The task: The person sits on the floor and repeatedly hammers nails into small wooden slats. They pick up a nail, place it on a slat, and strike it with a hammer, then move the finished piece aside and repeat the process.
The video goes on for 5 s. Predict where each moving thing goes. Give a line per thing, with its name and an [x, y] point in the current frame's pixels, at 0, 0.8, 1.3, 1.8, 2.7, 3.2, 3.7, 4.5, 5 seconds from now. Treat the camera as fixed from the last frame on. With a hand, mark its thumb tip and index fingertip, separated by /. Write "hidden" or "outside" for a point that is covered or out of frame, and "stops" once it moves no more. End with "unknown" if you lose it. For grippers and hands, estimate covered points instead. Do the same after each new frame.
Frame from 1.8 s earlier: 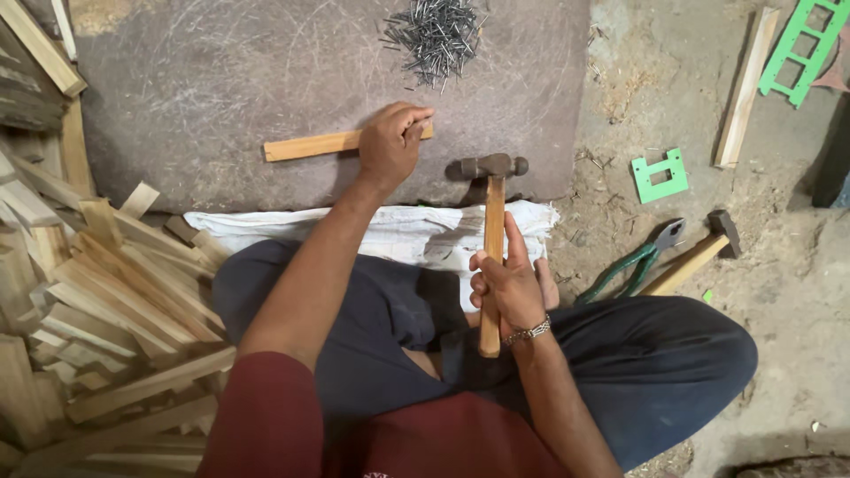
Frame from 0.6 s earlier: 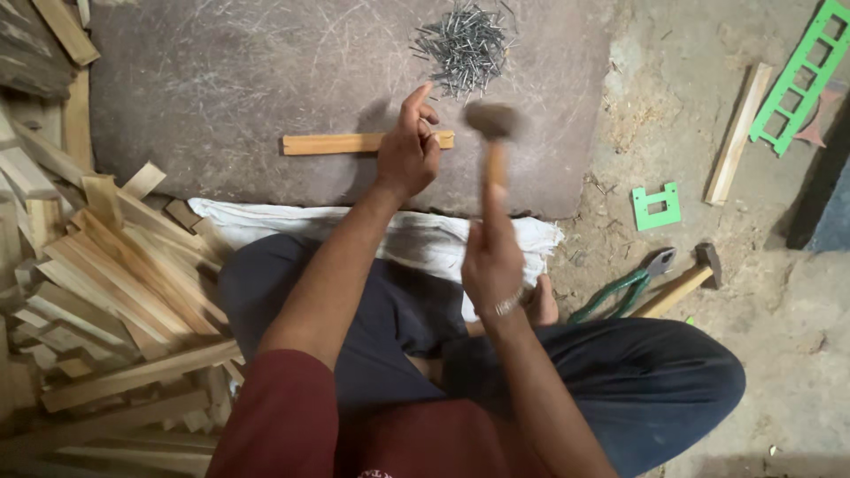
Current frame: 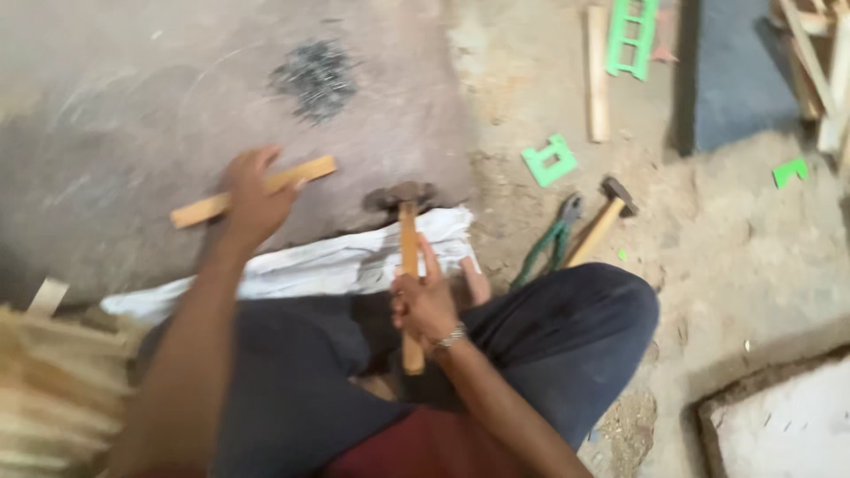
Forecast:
ball-peen hammer with wooden handle: [409, 252] [383, 257] [378, 228] [390, 236] [404, 208] [403, 210] [401, 197] [396, 210] [394, 207]
tan wooden slat: [254, 191] hidden hidden hidden [637, 82] stops
orange-grained wooden slat: hidden hidden hidden outside [272, 134] [272, 134] [272, 134] [250, 159] [251, 156]
small steel nail: hidden hidden hidden hidden hidden hidden [271, 49] [317, 133] [319, 133]
left hand: [296, 183]/[280, 152] [467, 148]/[462, 125] [24, 324]/outside outside [296, 65]/[291, 52] [307, 44]/[303, 40] [286, 41]/[286, 32] [321, 129]/[324, 118] [324, 129]/[327, 119]
right hand: [397, 279]/[420, 241] [369, 261]/[397, 223] [412, 252]/[390, 216] [384, 252]/[393, 217] [383, 229]/[417, 196] [383, 230]/[418, 199] [384, 227]/[416, 180] [384, 239]/[407, 195] [387, 230]/[406, 194]

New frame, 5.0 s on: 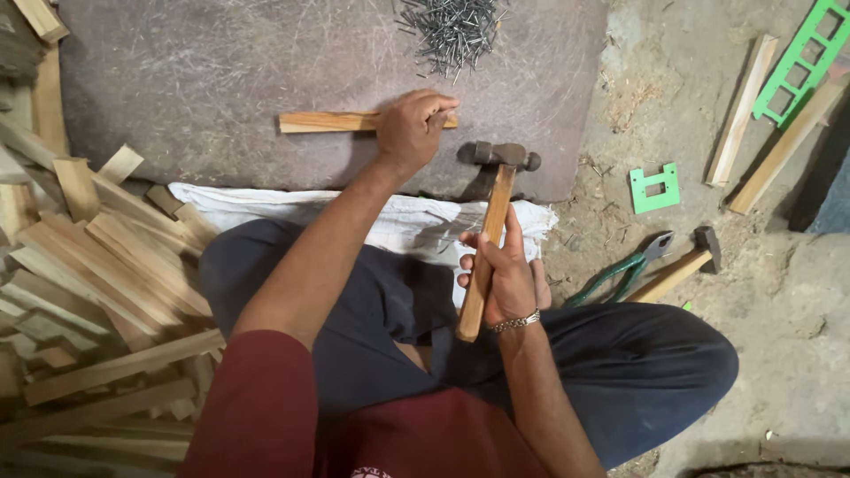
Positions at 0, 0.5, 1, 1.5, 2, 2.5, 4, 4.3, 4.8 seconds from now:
ball-peen hammer with wooden handle: [495, 216] [505, 156] [516, 134] [498, 161] [503, 229] [503, 230] [506, 216] [510, 215] [513, 239]
orange-grained wooden slat: [367, 122] [361, 117] [362, 121] [363, 117] [455, 74] [330, 132] [403, 127] [403, 127] [399, 137]
small steel nail: hidden hidden hidden hidden hidden hidden [431, 32] [450, 111] [463, 127]
left hand: [446, 112]/[453, 103] [455, 117]/[449, 76] [448, 117]/[432, 54] [436, 112]/[431, 62] [457, 99]/[454, 55] [297, 115]/[240, 88] [444, 31]/[438, 23] [451, 109]/[458, 96] [474, 125]/[480, 117]
right hand: [485, 239]/[508, 204] [484, 213]/[522, 165] [490, 196]/[521, 156] [478, 217]/[508, 172] [485, 252]/[520, 215] [484, 249]/[520, 213] [482, 244]/[519, 206] [489, 243]/[527, 200] [495, 258]/[527, 223]

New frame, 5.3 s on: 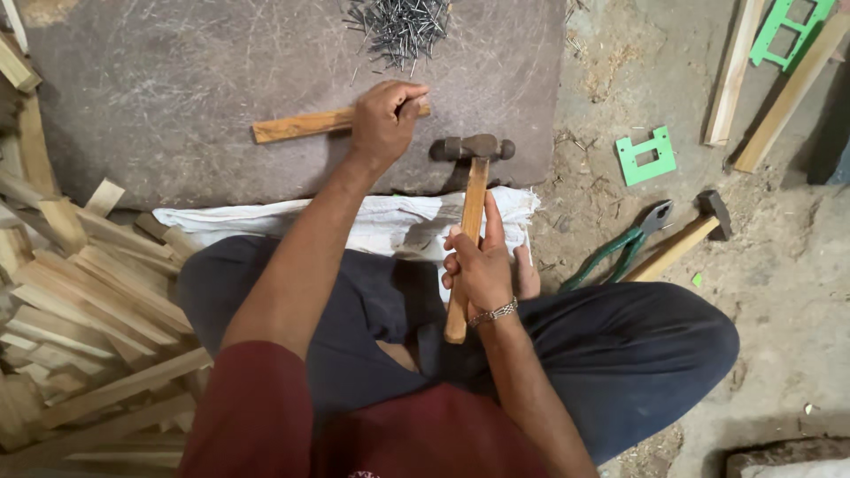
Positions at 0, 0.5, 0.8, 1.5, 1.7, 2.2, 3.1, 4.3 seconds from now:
ball-peen hammer with wooden handle: [473, 212] [468, 175] [453, 131] [456, 136] [463, 197] [459, 230] [445, 251] [437, 225]
orange-grained wooden slat: [340, 119] [332, 122] [327, 122] [329, 119] [328, 120] [404, 67] hidden [765, 125]
left hand: [418, 99]/[421, 90] [424, 105]/[422, 81] [419, 106]/[393, 44] [410, 105]/[387, 48] [399, 103]/[389, 52] [387, 98]/[385, 80] [89, 280]/[45, 285] [338, 117]/[331, 101]
right hand: [453, 234]/[489, 194] [453, 214]/[485, 161] [441, 182]/[461, 130] [447, 192]/[463, 141] [444, 228]/[476, 189] [438, 254]/[478, 212] [426, 249]/[460, 208] [418, 241]/[459, 205]

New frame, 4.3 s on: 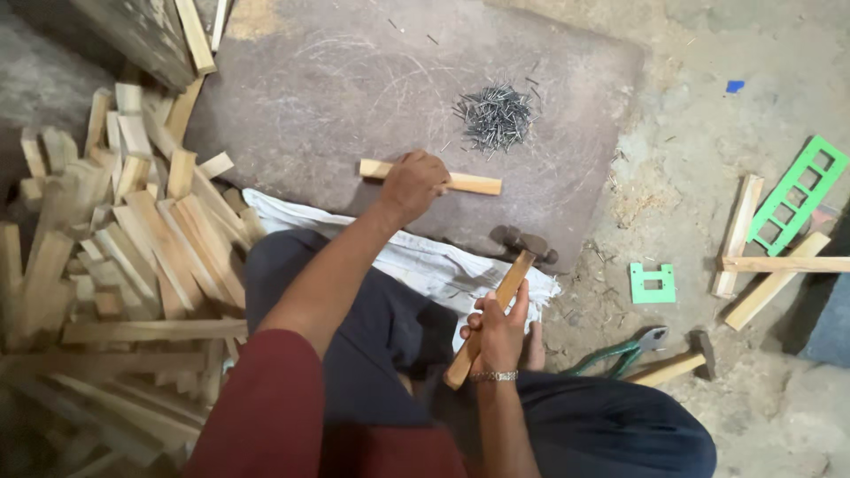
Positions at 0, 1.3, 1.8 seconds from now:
ball-peen hammer with wooden handle: [506, 291] [517, 276] [492, 285]
pale wooden slat: [430, 178] [377, 195] [377, 195]
small steel nail: hidden [404, 188] [412, 213]
left hand: [445, 195]/[445, 182] [410, 183]/[409, 188] [416, 210]/[418, 206]
right hand: [490, 298]/[524, 280] [490, 294]/[531, 263] [471, 303]/[506, 269]

